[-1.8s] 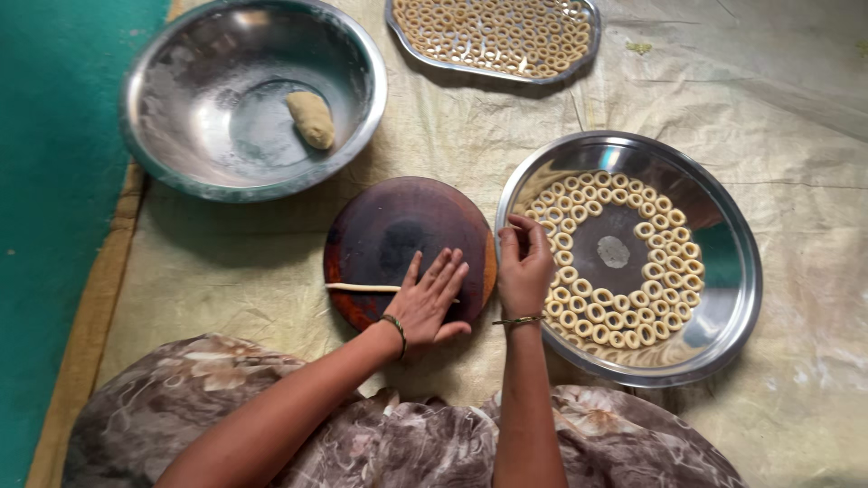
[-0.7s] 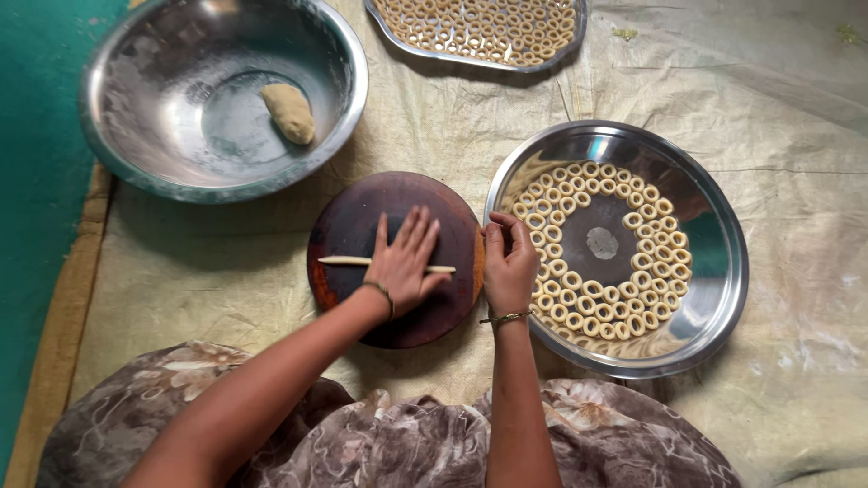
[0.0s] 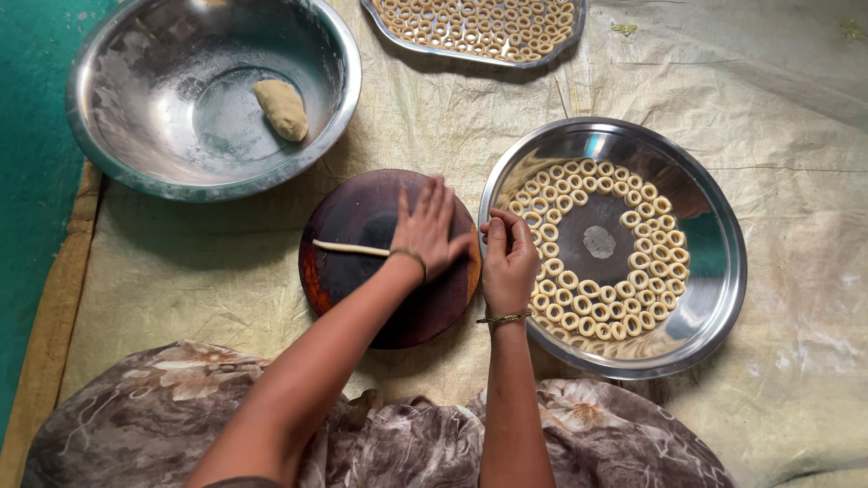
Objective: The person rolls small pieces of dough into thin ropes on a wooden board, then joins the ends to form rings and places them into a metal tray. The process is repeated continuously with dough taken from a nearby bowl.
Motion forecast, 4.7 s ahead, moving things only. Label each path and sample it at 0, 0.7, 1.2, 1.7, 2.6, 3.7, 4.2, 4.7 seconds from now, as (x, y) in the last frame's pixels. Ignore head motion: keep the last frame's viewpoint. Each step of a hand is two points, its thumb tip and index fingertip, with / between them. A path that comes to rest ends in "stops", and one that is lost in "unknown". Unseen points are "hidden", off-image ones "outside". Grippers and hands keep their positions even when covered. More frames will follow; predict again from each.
thin dough rope: (380, 252) (380, 270) (379, 256) (393, 287) (394, 287) (393, 285) (393, 251) (392, 281)
left hand: (473, 234)/(447, 185) (433, 262)/(414, 215) (433, 249)/(418, 196) (409, 311)/(388, 254) (394, 334)/(386, 268) (384, 301)/(371, 241) (398, 224)/(376, 177) (323, 263)/(317, 233)
right hand: (494, 219)/(488, 212) (488, 224)/(483, 217) (484, 222)/(479, 216) (487, 227)/(481, 224) (487, 226)/(478, 222) (478, 230)/(476, 225) stops

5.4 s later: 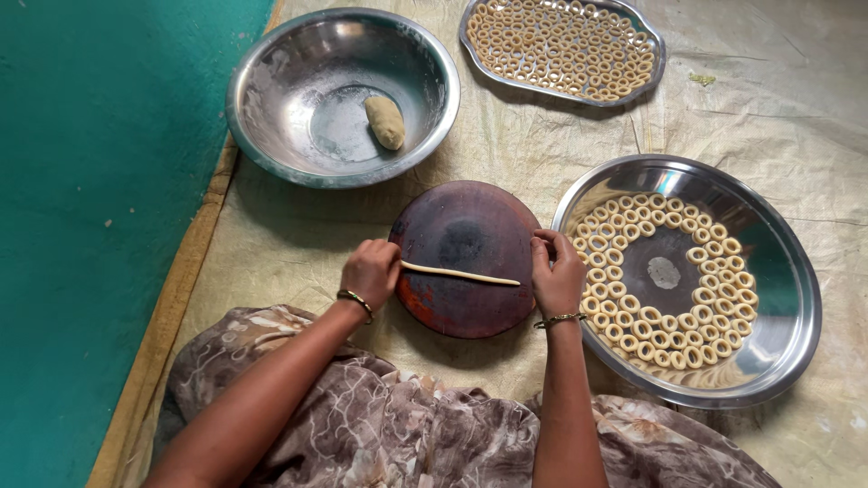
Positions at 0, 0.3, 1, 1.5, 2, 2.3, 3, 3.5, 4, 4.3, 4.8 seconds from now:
thin dough rope: (457, 274) (460, 273) (459, 271) (456, 267) (452, 273) (451, 280) (463, 248) (450, 272) (443, 226) (443, 257) (449, 271)
left hand: (398, 261)/(395, 259) (408, 266)/(416, 259) (379, 281)/(399, 252) (379, 277)/(392, 241) (418, 300)/(399, 249) (416, 272)/(401, 230) (454, 198)/(439, 162) (473, 309)/(467, 244) (516, 236)/(495, 182) (496, 313)/(483, 255) (475, 344)/(464, 287)
right hand: (536, 238)/(537, 234) (534, 237)/(536, 233) (531, 237)/(533, 233) (529, 236)/(532, 232) (527, 236)/(530, 232) (524, 234)/(530, 227) (520, 232)/(525, 223) (525, 234)/(529, 226) (526, 226)/(531, 221) (526, 229)/(530, 222) (522, 241)/(527, 233)

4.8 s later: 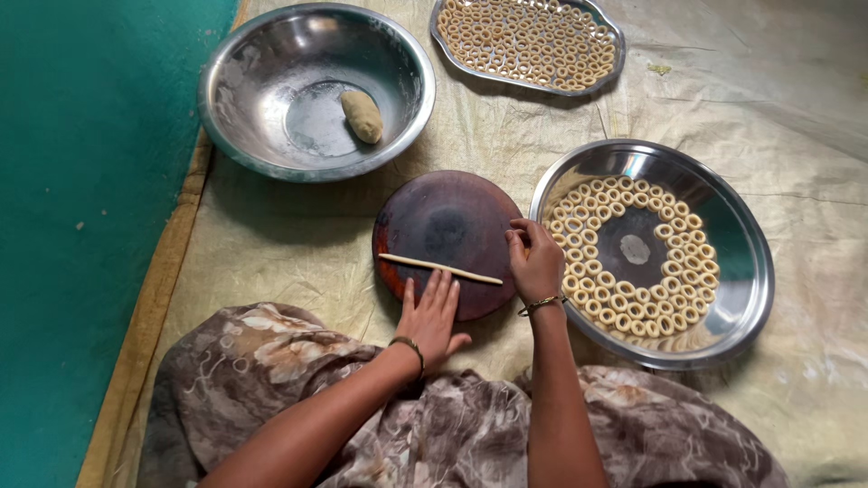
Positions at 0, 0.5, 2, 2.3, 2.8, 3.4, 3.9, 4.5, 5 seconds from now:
thin dough rope: (439, 267) (442, 269) (463, 247) (464, 256) (444, 280) (439, 287) (439, 294) (452, 288) (456, 282)
left hand: (468, 336)/(454, 282) (446, 279)/(455, 258) (453, 247)/(459, 251) (460, 256)/(465, 257) (455, 260)/(456, 273) (455, 263)/(451, 278) (456, 276)/(453, 284) (463, 267)/(468, 254) (460, 271)/(459, 270)
right hand: (512, 234)/(516, 226) (497, 287)/(500, 267) (469, 263)/(475, 262) (458, 264)/(467, 263) (459, 266)/(481, 266) (454, 272)/(451, 261) (458, 281)/(458, 277) (477, 268)/(480, 256) (477, 270)/(480, 258)

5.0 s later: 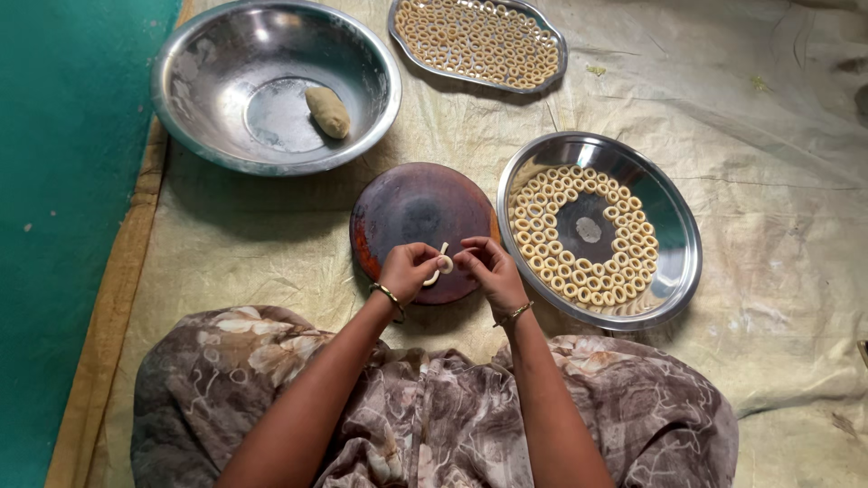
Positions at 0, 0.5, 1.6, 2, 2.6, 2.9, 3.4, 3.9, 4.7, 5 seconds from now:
small dough ring: hidden hidden hidden hidden (446, 260) (438, 255) (435, 256) (680, 193) (645, 199) (623, 198)
left hand: (444, 261)/(442, 260) (432, 257)/(434, 260) (429, 254)/(432, 257) (421, 245)/(427, 254) (430, 260)/(432, 258) (429, 257)/(431, 257) (425, 259)/(428, 259) (418, 262)/(402, 238) (416, 248)/(413, 224) (414, 243)/(412, 222)
right hand: (463, 258)/(464, 246) (448, 256)/(449, 245) (449, 248)/(446, 239) (445, 257)/(449, 250) (448, 262)/(446, 261) (461, 255)/(449, 254) (439, 263)/(440, 248) (691, 197)/(691, 189) (647, 198)/(655, 193) (615, 201)/(622, 198)

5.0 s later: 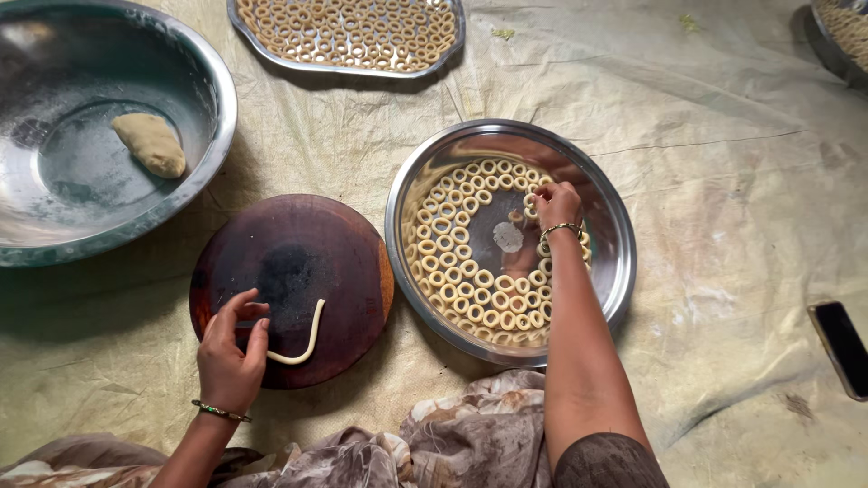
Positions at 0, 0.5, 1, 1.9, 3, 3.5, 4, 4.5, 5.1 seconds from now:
thin dough rope: (311, 347) (311, 347) (311, 347) (311, 347) (318, 350) (309, 315) (321, 310) (322, 317) (314, 305)
left hand: (262, 321)/(255, 295) (257, 325)/(267, 311) (256, 327)/(264, 316) (260, 324)/(266, 313) (279, 347)/(277, 347) (252, 324)/(261, 301) (323, 331)/(311, 292) (297, 317)/(297, 316) (284, 309)/(300, 315)
right hand: (530, 198)/(537, 193) (529, 193)/(528, 187) (538, 198)/(532, 181) (520, 204)/(532, 187) (337, 323)/(339, 320) (357, 316)/(351, 301) (361, 306)/(359, 291) (355, 311)/(352, 302) (350, 304)/(341, 293)

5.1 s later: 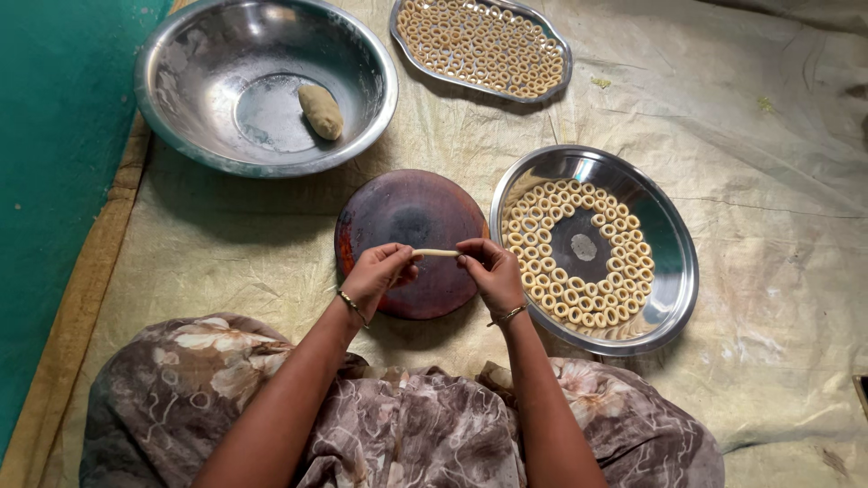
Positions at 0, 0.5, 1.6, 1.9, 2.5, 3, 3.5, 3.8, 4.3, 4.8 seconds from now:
thin dough rope: (431, 252) (426, 252) (409, 293) (404, 291) (400, 289) (403, 291) (396, 254) hidden hidden hidden
left hand: (408, 250)/(417, 259) (418, 253)/(422, 256) (425, 274)/(425, 280) (422, 268)/(421, 277) (419, 271)/(418, 278) (421, 276)/(418, 285) (392, 257)/(395, 253) (412, 258)/(411, 249) (427, 272)/(423, 263) (425, 275)/(421, 275)
right hand: (462, 256)/(457, 246) (434, 267)/(439, 261) (429, 274)/(456, 278) (446, 254)/(451, 263) (429, 273)/(424, 265) (423, 283)/(422, 277) (442, 269)/(439, 261) (439, 268)/(435, 260) (431, 273)/(431, 251) (433, 279)/(433, 257)

